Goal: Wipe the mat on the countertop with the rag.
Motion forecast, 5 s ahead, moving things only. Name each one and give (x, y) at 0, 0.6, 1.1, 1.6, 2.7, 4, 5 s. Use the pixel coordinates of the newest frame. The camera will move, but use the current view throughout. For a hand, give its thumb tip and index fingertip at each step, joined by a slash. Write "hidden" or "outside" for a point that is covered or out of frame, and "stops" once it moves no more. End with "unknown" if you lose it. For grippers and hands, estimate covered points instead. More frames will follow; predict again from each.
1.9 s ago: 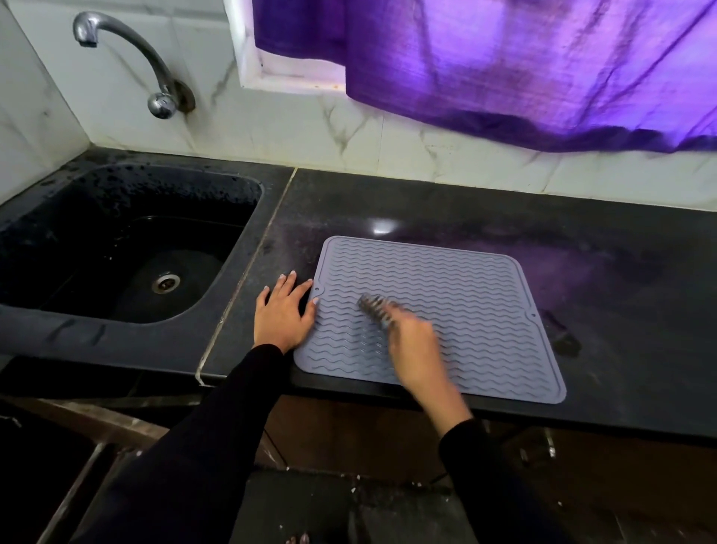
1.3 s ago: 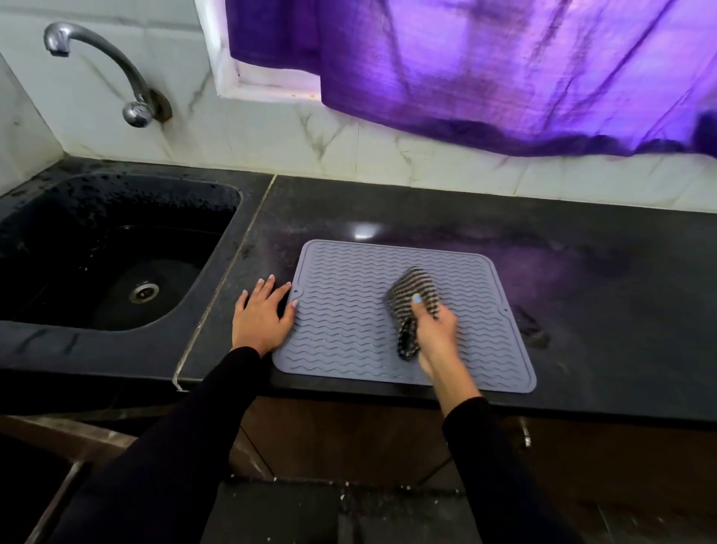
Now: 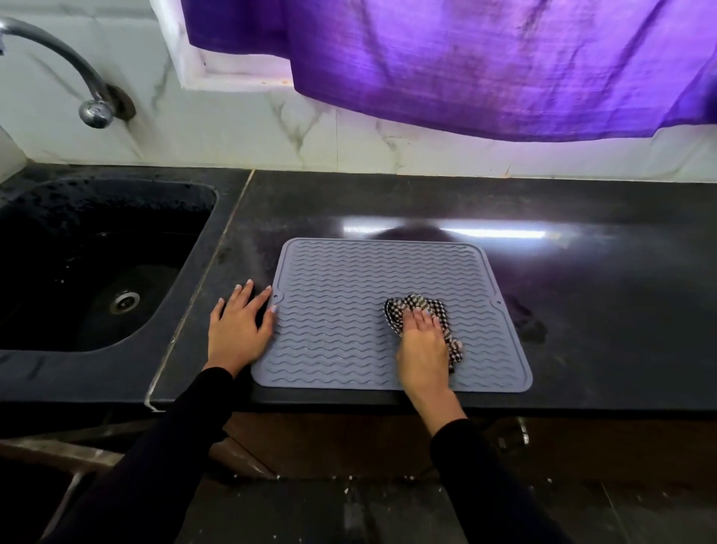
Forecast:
black and white checkered rag: (421, 320) (476, 276) (451, 295) (466, 274) (453, 250) (399, 250) (333, 275)
left hand: (272, 307)/(266, 288) (272, 306)/(265, 288) (272, 307)/(266, 290) (272, 306)/(266, 290) (268, 303)/(265, 287) (278, 265)/(286, 247) (281, 267)/(287, 252)
right hand: (412, 331)/(413, 297) (478, 287)/(479, 279) (455, 314)/(449, 290) (457, 289)/(461, 274) (452, 269)/(457, 255) (405, 266)/(404, 245) (337, 290)/(319, 266)

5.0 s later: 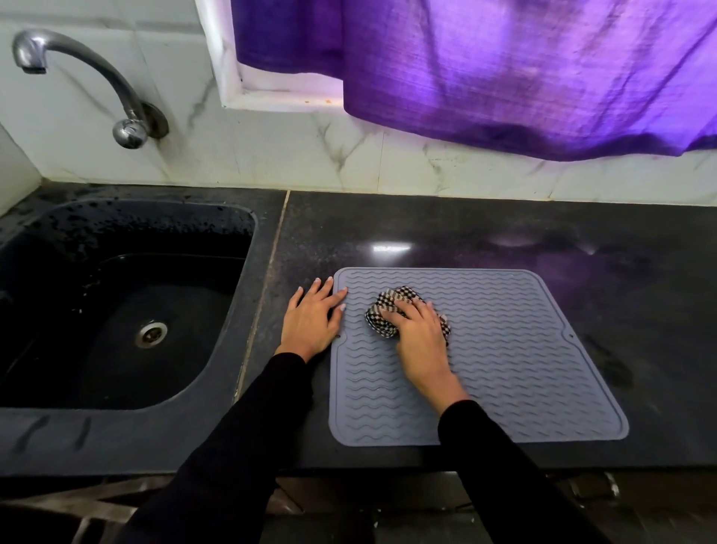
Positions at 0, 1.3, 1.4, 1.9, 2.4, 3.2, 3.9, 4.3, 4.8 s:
black and white checkered rag: (400, 313) (419, 297) (393, 302) (395, 325) (399, 350) (460, 355) (433, 400) (439, 412) (436, 393)
left hand: (341, 303)/(344, 285) (340, 299)/(340, 286) (338, 309)/(333, 288) (340, 318)/(331, 294) (346, 354)/(330, 321) (344, 351)/(332, 322) (403, 406)/(413, 328) (396, 393)/(409, 363) (393, 366)/(405, 336)
right hand: (405, 330)/(383, 303) (443, 311)/(422, 291) (419, 316)/(393, 292) (414, 344)/(381, 312) (403, 371)/(391, 329) (473, 365)/(453, 355) (419, 391)/(443, 360) (413, 384)/(427, 388) (441, 373)/(456, 361)

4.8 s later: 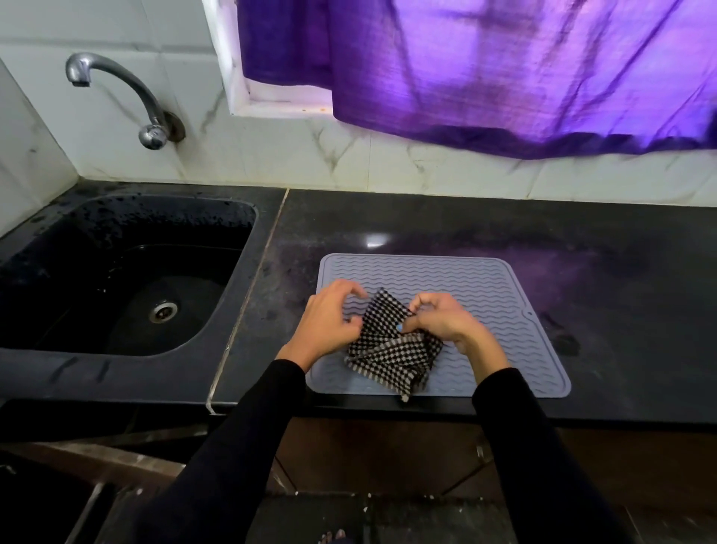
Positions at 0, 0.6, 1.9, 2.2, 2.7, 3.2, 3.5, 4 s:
black and white checkered rag: (392, 345) (401, 277) (399, 343) (403, 337) (373, 331) (399, 316) (364, 342) (408, 332)
left hand: (355, 320)/(368, 298) (366, 266)/(384, 259) (374, 334)/(361, 322) (378, 326)/(376, 312) (326, 324)/(312, 302) (326, 325)/(318, 298) (319, 323)/(319, 300) (318, 322)/(320, 296)
right hand: (399, 332)/(411, 320) (429, 281)/(423, 270) (406, 358)/(408, 335) (404, 353)/(409, 342) (383, 361)/(373, 327) (400, 309)/(390, 304) (368, 358)/(356, 320) (405, 327)/(399, 305)

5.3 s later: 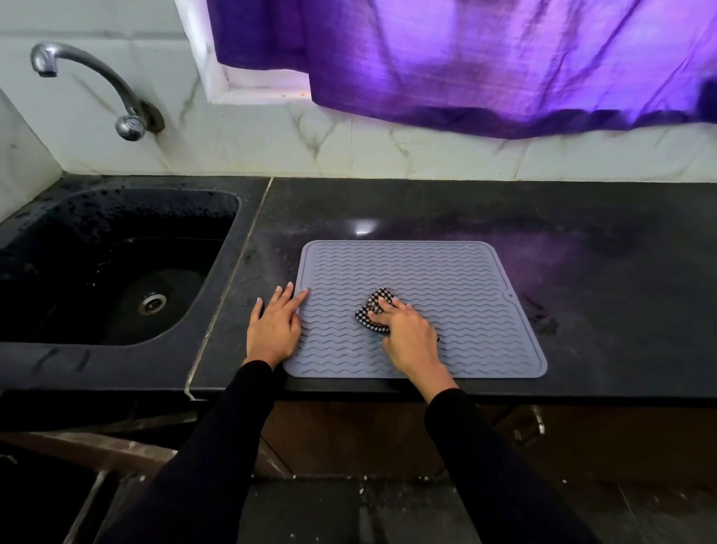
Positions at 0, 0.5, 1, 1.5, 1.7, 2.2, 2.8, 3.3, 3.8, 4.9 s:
black and white checkered rag: (382, 313) (397, 301) (422, 321) (395, 325) (441, 327) (417, 314) (508, 311) (455, 335) (378, 319) (462, 328)
right hand: (384, 330)/(368, 301) (400, 320)/(398, 286) (428, 333)/(407, 311) (404, 339)/(383, 311) (455, 341)/(436, 314) (433, 332)/(411, 299) (507, 326)/(512, 319) (456, 312)/(447, 323) (389, 345)/(370, 309) (484, 332)/(470, 327)

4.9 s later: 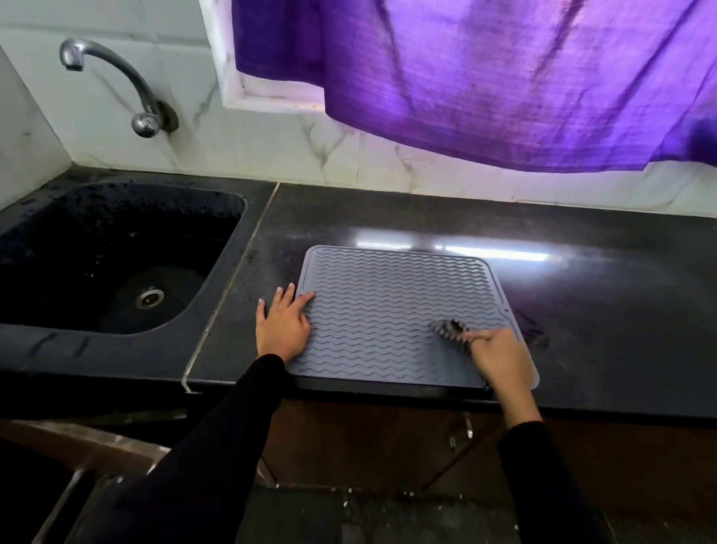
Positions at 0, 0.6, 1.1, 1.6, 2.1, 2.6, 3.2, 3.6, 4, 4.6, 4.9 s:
black and white checkered rag: (458, 335) (389, 337) (465, 314) (436, 300) (406, 303) (377, 288) (419, 296) (340, 284) (359, 283) (347, 275) (413, 274)
left hand: (301, 310)/(310, 288) (299, 312)/(310, 288) (301, 311)/(309, 288) (297, 309)/(306, 288) (304, 289)/(311, 273) stops
right hand: (479, 339)/(466, 335) (416, 360)/(386, 329) (472, 333)/(480, 325) (447, 304)/(434, 292) (421, 310)/(407, 294) (400, 297)/(379, 278) (436, 296)/(437, 295) (353, 292)/(334, 274) (375, 295)/(353, 272) (364, 280)/(342, 265) (428, 279)/(412, 264)

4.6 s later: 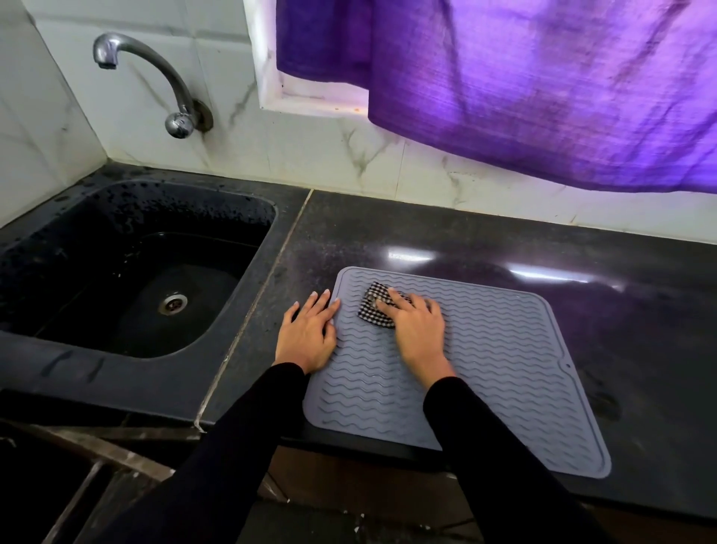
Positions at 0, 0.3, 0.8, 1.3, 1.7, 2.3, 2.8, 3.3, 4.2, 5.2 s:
black and white checkered rag: (382, 306) (457, 312) (405, 302) (452, 287) (409, 298) (396, 318) (405, 324) (392, 355) (392, 394) (405, 403)
left hand: (331, 321)/(337, 295) (333, 321)/(338, 296) (330, 319)/(338, 295) (331, 322)/(341, 297) (333, 321)/(341, 297) (334, 321)/(341, 297) (333, 321)/(340, 297) (333, 323)/(340, 300) (345, 369)/(341, 329) (345, 365)/(342, 328)
right hand: (400, 314)/(377, 294) (475, 319)/(457, 299) (425, 310)/(405, 289) (456, 280)/(455, 281) (430, 309)/(406, 285) (420, 326)/(399, 298) (427, 323)/(428, 322) (399, 376)/(381, 369) (407, 443)/(390, 415) (418, 462)/(402, 422)

